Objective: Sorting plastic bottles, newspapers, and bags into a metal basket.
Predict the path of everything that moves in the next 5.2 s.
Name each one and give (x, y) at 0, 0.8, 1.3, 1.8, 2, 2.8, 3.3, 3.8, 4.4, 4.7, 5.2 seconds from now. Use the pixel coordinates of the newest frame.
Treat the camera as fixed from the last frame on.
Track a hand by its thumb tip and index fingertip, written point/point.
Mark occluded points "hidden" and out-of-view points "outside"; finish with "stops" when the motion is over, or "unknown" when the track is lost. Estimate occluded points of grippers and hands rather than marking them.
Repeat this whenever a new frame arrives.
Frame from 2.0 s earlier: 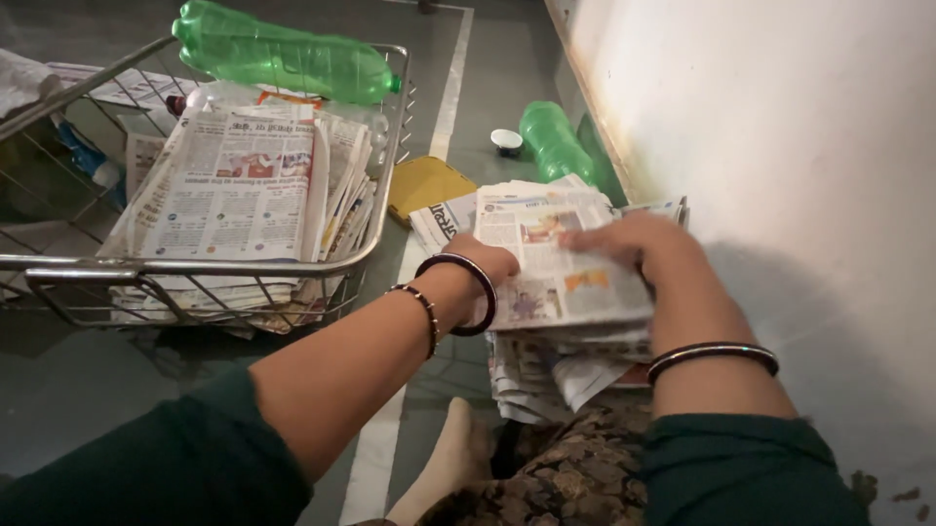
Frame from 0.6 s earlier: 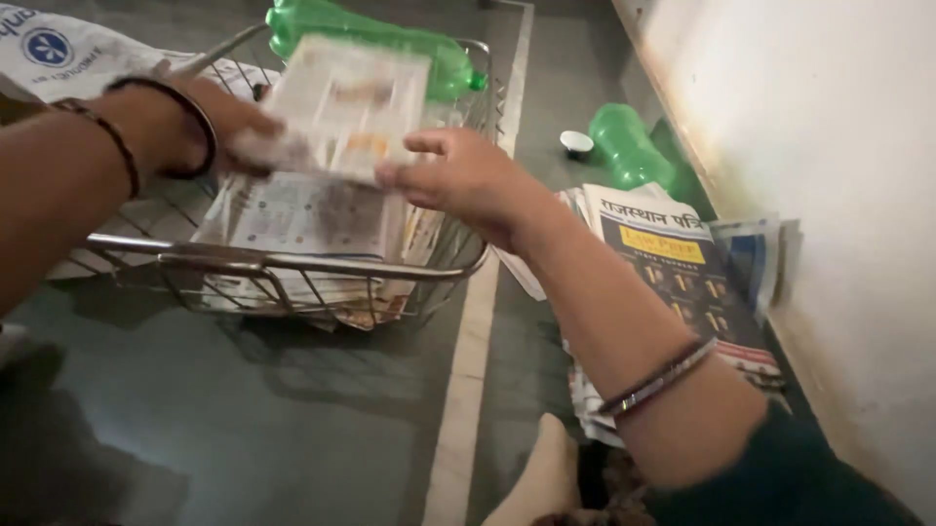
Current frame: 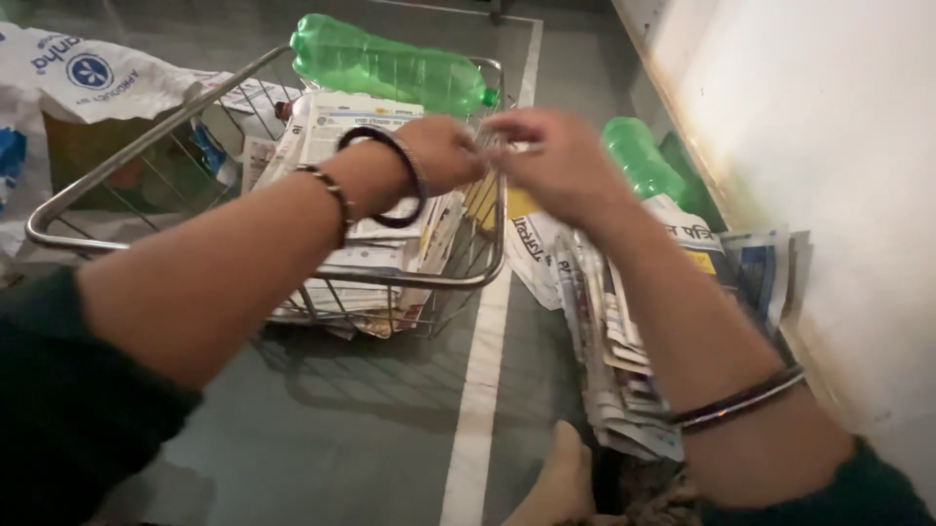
newspaper bundle with dark Law Prep ad: (702, 281) (702, 281) (702, 281) (702, 281) (702, 281) (698, 254) (712, 191) (567, 115) (414, 124) (427, 123) (438, 120)
left hand: (487, 173)/(478, 164) (702, 312)/(649, 256) (693, 313)/(632, 251) (695, 322)/(647, 261) (696, 322)/(644, 256) (654, 265)/(617, 256) (667, 193)/(624, 174) (480, 112)/(473, 86) (311, 111)/(331, 90) (321, 101)/(339, 83) (304, 80)/(318, 62)
right hand: (493, 155)/(497, 129) (676, 302)/(704, 262) (658, 294)/(711, 243) (664, 295)/(723, 252) (669, 296)/(726, 253) (718, 248)/(755, 256) (774, 193)/(767, 206) (657, 107)/(633, 104) (437, 102)/(437, 102) (441, 108)/(444, 115) (437, 106)/(440, 109)

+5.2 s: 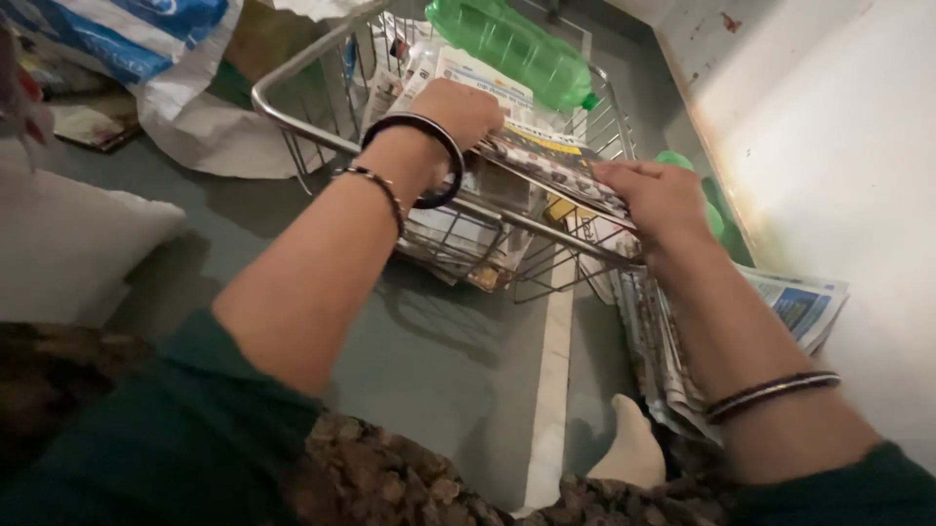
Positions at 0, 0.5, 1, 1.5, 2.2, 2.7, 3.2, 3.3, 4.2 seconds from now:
newspaper bundle with dark Law Prep ad: (544, 161) (507, 146) (518, 176) (521, 203) stops
newspaper bundle with blue banner ad: (760, 304) (760, 304) (760, 304) (760, 304) (757, 309) (777, 311) (759, 300) (760, 298) (738, 293)
left hand: (484, 100)/(495, 85) (461, 129)/(433, 109) (546, 220)/(536, 185) (764, 313)/(762, 275) (726, 319)/(704, 315) (750, 330)/(722, 311) (744, 315)/(706, 286) (743, 314)/(704, 283) (700, 311)/(694, 307)
right hand: (602, 170)/(595, 170) (553, 160)/(552, 160) (627, 214)/(637, 186) (707, 319)/(720, 297) (735, 318)/(743, 311) (752, 309)/(762, 303) (751, 294)/(754, 291) (761, 287)/(792, 307) (733, 285)/(738, 294)

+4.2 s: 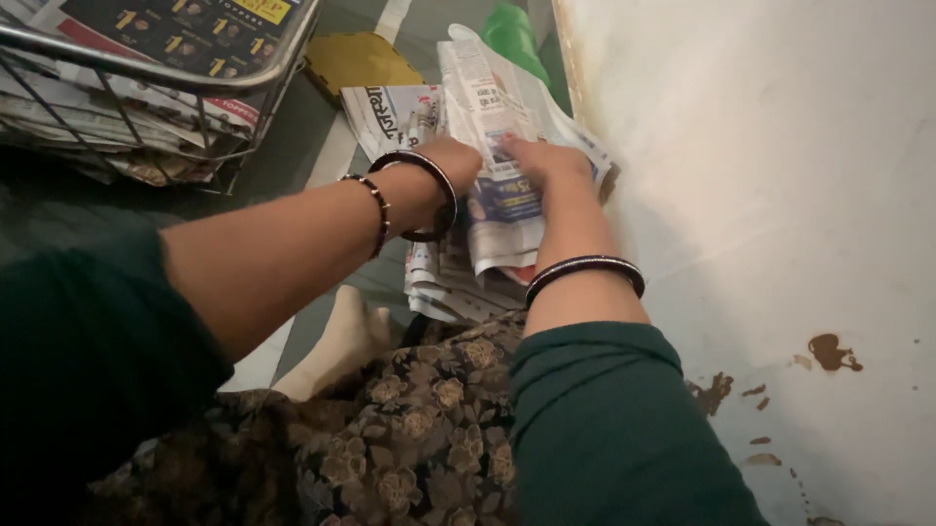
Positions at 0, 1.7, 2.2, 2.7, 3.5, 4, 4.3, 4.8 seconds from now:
newspaper bundle with blue banner ad: (505, 149) (468, 137) (466, 131) outside outside outside stops
Patrika newspaper bundle with building picture: hidden hidden (398, 184) (398, 184) (398, 184) (398, 184) (485, 192) (494, 195)
left hand: (460, 175)/(462, 172) (442, 138)/(442, 146) (422, 125)/(440, 124) unknown
right hand: (503, 140)/(525, 156) (487, 141)/(523, 168) (491, 149)/(521, 193) outside/(396, 9) outside (435, 163)/(489, 169) (457, 185)/(504, 185) (462, 174)/(503, 175)

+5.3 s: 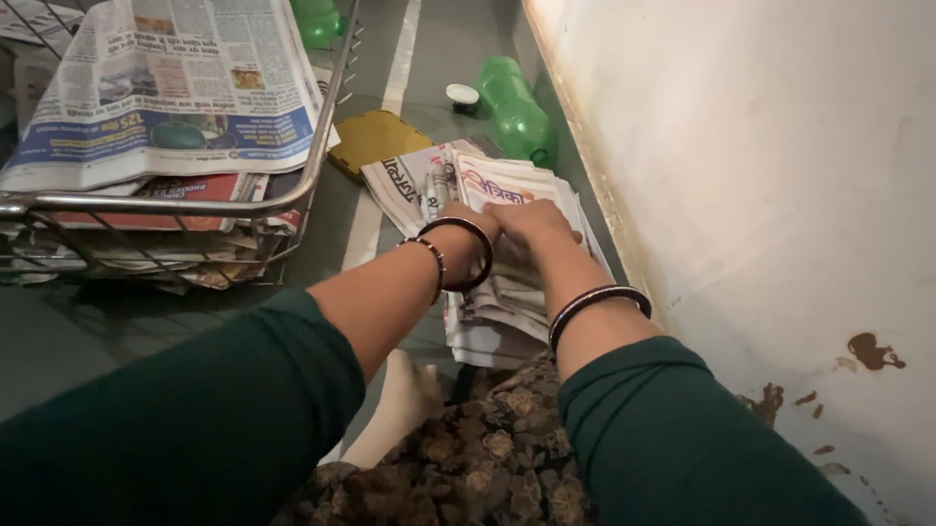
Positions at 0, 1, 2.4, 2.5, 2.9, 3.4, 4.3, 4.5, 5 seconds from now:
Patrika newspaper bundle with building picture: (515, 241) (420, 121) (128, 112) stops
newspaper bundle with maroon ad: hidden (447, 289) (447, 289) (447, 289) (447, 289) (447, 289) (494, 236) (494, 234) (483, 234)
left hand: (494, 210)/(479, 227) (368, 88)/(379, 74) (19, 160)/outside (57, 166)/(33, 135) (284, 126)/(283, 102) (486, 274)/(489, 263) (513, 248)/(497, 240) (524, 250)/(494, 241) (458, 244)/(446, 237)
right hand: (485, 207)/(519, 212) (435, 151)/(410, 200) (122, 191)/(166, 153) (149, 196)/(182, 157) (270, 112)/(290, 84) (504, 247)/(537, 246) (492, 253)/(504, 247) (498, 242)/(503, 241) (505, 229)/(510, 234)

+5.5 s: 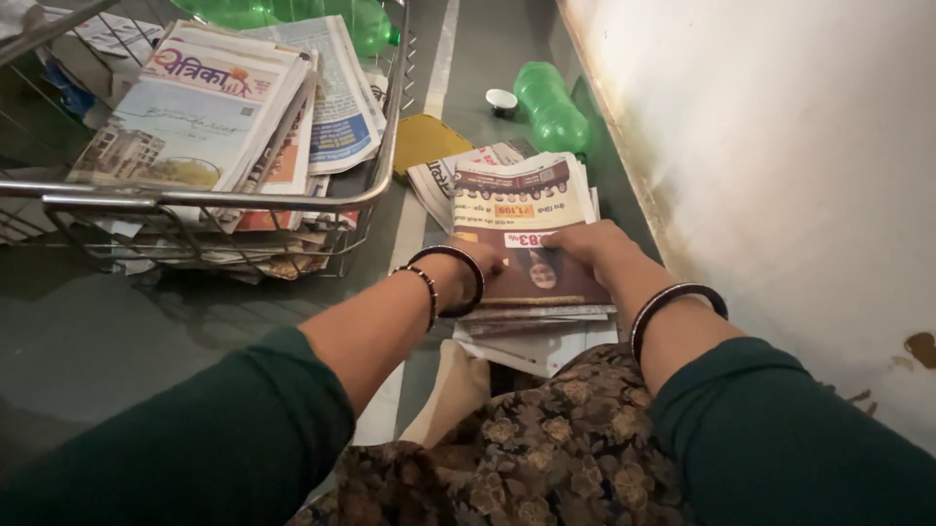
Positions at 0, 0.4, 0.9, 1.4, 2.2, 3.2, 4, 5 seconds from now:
newspaper bundle with maroon ad: (526, 241) (524, 237) (534, 176) (392, 33) (183, 96) (239, 155) stops
Rajasthan newspaper bundle with orange headline: hidden hidden (530, 328) (530, 328) (530, 328) (530, 328) (562, 252) (560, 216)
left hand: (503, 260)/(499, 259) (504, 252)/(477, 240) (505, 186)/(473, 171) (321, 0)/(323, 9) (106, 108)/(109, 91) (438, 155)/(438, 123) (540, 261)/(513, 253) (523, 217)/(492, 216)
right hand: (544, 240)/(555, 243) (540, 236)/(548, 239) (557, 189)/(590, 187) (398, 35)/(411, 3) (176, 138)/(202, 105) (536, 207)/(567, 192) (571, 256)/(579, 246) (581, 210)/(584, 223)

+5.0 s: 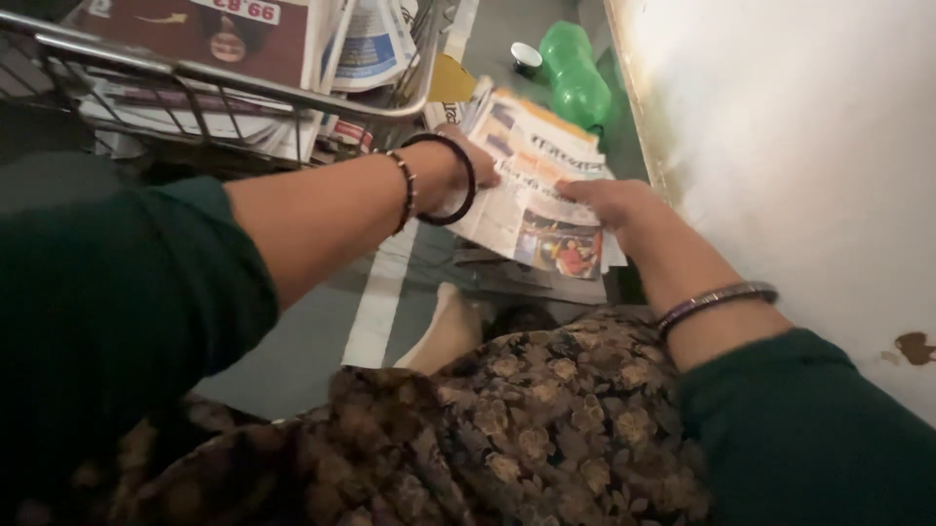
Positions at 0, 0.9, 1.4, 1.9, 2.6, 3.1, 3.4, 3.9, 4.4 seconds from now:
Rajasthan newspaper bundle with orange headline: (534, 183) outside outside outside outside stops
metal wire basket: (227, 76) (227, 76) (227, 76) (227, 76) (237, 55) outside outside outside outside
right hand: (560, 187)/(560, 202) outside outside (192, 82)/outside (89, 2)/outside outside outside outside (163, 124)/outside

